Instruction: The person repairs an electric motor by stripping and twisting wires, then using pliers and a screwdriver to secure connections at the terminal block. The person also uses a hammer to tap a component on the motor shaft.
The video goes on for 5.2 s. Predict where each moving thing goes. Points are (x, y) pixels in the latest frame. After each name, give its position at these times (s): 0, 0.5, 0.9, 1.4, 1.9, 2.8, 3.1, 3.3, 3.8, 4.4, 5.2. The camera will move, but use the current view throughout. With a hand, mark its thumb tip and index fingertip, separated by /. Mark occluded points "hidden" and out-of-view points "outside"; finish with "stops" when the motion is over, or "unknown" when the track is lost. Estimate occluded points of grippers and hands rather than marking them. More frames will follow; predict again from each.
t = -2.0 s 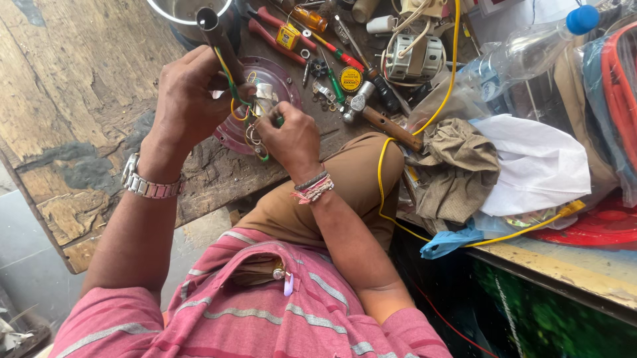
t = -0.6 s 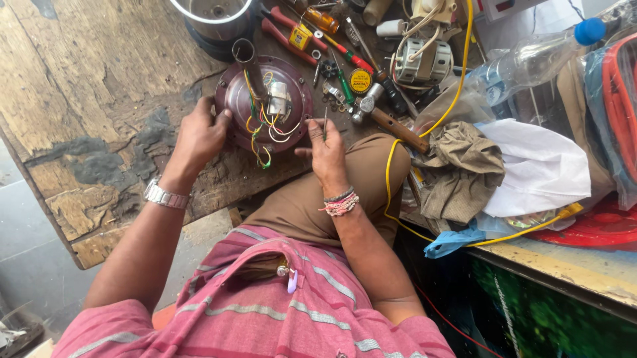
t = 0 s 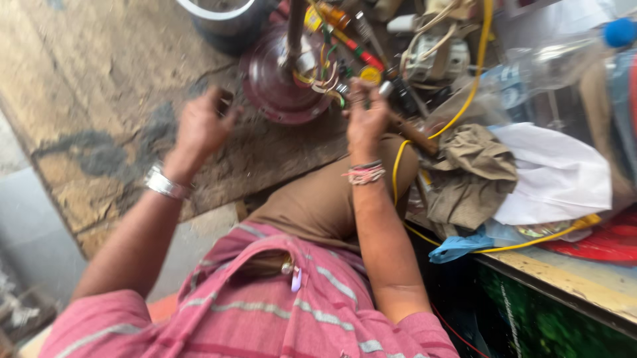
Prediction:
small green-handled screwdriver: (366, 99) (362, 100) (359, 101) (358, 102) (358, 103) (395, 98) (391, 96) (393, 96) (385, 94) (382, 95) (380, 93)
left hand: (240, 109)/(228, 99) (179, 171)/(179, 161) (180, 169)/(178, 163) (179, 158)/(172, 153) (181, 158)/(170, 152) (179, 167)/(171, 156) (177, 181)/(172, 179) (178, 195)/(175, 194) (180, 164)/(178, 160) (182, 188)/(161, 193) (184, 187)/(177, 184)
right hand: (355, 85)/(352, 84) (346, 85)/(344, 85) (340, 86)/(340, 86) (339, 90)/(338, 90) (339, 88)/(337, 88) (384, 85)/(381, 83) (380, 85)/(377, 84) (380, 87)/(377, 84) (373, 84)/(372, 84) (370, 83)/(368, 83) (365, 82)/(364, 81)

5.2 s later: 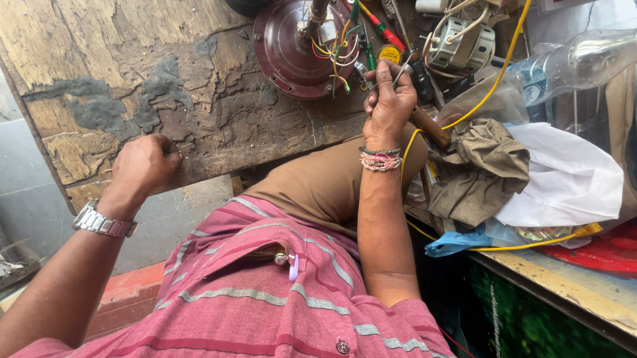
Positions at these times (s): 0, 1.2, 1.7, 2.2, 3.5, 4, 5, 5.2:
small green-handled screwdriver: (397, 78) (390, 79) (385, 78) (385, 81) (333, 60) (333, 60) (333, 65) (334, 65)
green and yellow wires: (342, 42) (342, 42) (342, 42) (342, 42) (323, 60) stops
left hand: (178, 156)/(170, 151) (164, 165)/(160, 157) (172, 164)/(167, 155) (169, 165)/(171, 159) (287, 37)/(289, 34) (288, 37)/(289, 34) (296, 44)/(299, 33) (296, 44)/(299, 31)
right hand: (384, 63)/(382, 62) (375, 64)/(374, 63) (373, 64)/(371, 63) (370, 62)/(372, 59) (318, 53)/(319, 30) (318, 53)/(320, 28) (322, 61)/(320, 29) (318, 58)/(321, 31)

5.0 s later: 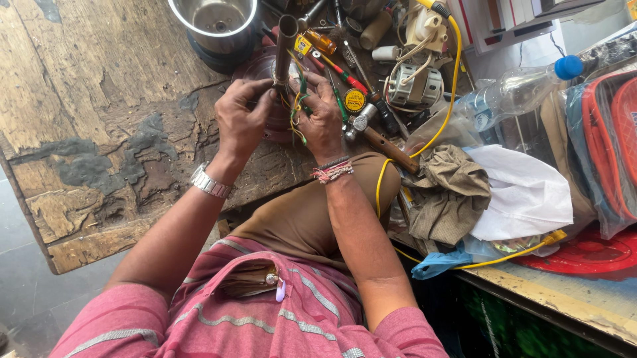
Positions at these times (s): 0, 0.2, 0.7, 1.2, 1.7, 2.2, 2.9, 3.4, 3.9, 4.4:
left hand: (270, 91)/(271, 81) (269, 91)/(270, 79) (271, 91)/(269, 83) (266, 88)/(265, 88) (270, 93)/(268, 83) (271, 92)/(268, 80) (228, 97)/(227, 73) (172, 197)/(173, 185) (182, 193)/(176, 185) (265, 88)/(261, 80)

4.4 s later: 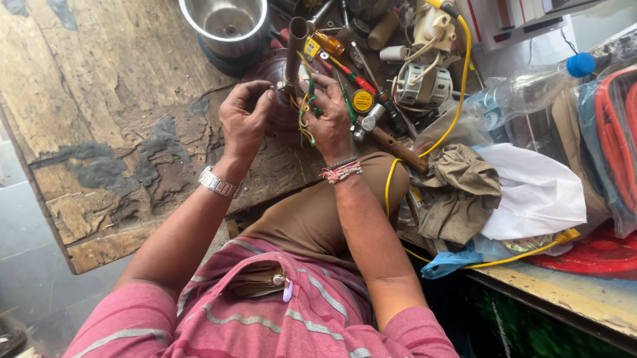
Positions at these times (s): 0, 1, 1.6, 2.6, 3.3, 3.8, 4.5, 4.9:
small green-handled screwdriver: (315, 107) (314, 105) (313, 107) (313, 107) (313, 96) (320, 94) (316, 91) (314, 93)
left hand: (271, 91)/(268, 84) (274, 88)/(273, 87) (285, 98)/(276, 82) (285, 95)/(274, 72) (282, 87)/(278, 79) (277, 92)/(274, 85) stops
right hand: (299, 102)/(300, 80) (297, 100)/(298, 77) (297, 100)/(297, 78) (300, 104)/(296, 77) (297, 90)/(300, 66) (296, 85)/(296, 71) stops

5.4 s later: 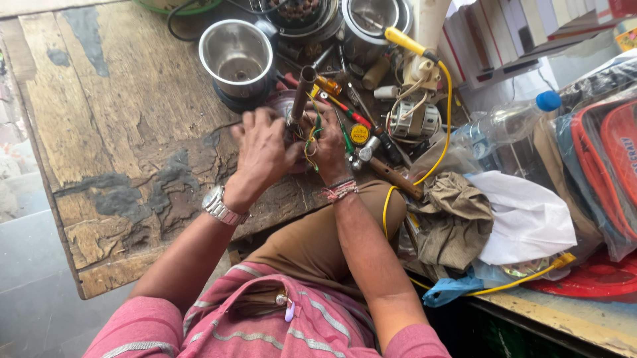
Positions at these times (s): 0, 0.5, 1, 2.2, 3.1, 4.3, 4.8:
small green-handled screwdriver: (317, 130) (316, 137) (316, 136) (315, 137) (312, 129) (340, 163) (344, 159)
green and yellow wires: (312, 137) (312, 141) (312, 141) (307, 143) (306, 135) (309, 139) (267, 101)
left hand: (301, 145)/(281, 123) (290, 134)/(280, 123) (283, 130)/(279, 129) (279, 130)/(278, 126) (286, 129)/(277, 122) (302, 180)/(288, 149) (239, 116)/(237, 114)
right hand: (299, 125)/(299, 115) (301, 124)/(301, 116) (302, 125)/(305, 115) (299, 123)/(301, 114) (297, 124)/(298, 110) (328, 153)/(331, 149) (329, 150)/(331, 145)

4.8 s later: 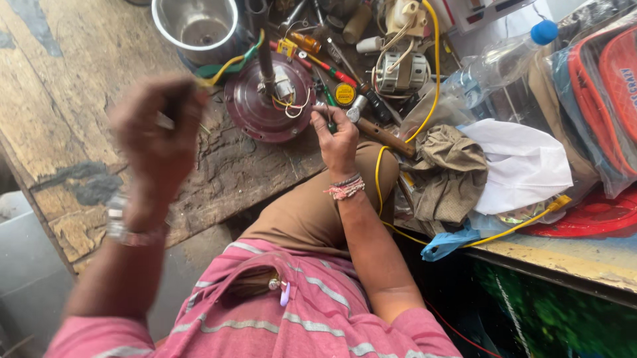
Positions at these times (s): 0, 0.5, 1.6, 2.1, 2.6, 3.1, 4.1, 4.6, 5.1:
small green-handled screwdriver: (331, 123) (332, 120) (317, 129) (316, 129) (314, 123) (319, 130) (312, 133) (321, 135) (311, 119)
green and yellow wires: (233, 63) (278, 5) (263, 91) (261, 91) (278, 98) (273, 93) (281, 90) (274, 89) (275, 92)
left hand: (202, 82)/(199, 81) (263, 1)/(266, 3) (290, 140)/(288, 124) (276, 130)/(275, 122) (290, 143)/(290, 135) (288, 129)/(289, 121) (289, 130)/(292, 119) stops
right hand: (315, 116)/(316, 109) (316, 111)/(318, 107) (294, 121)/(298, 116) (296, 119)/(296, 115) (296, 115)/(298, 110) (302, 125)/(305, 122) (301, 124)/(307, 123) (301, 128)/(309, 119) (303, 123)/(304, 121)

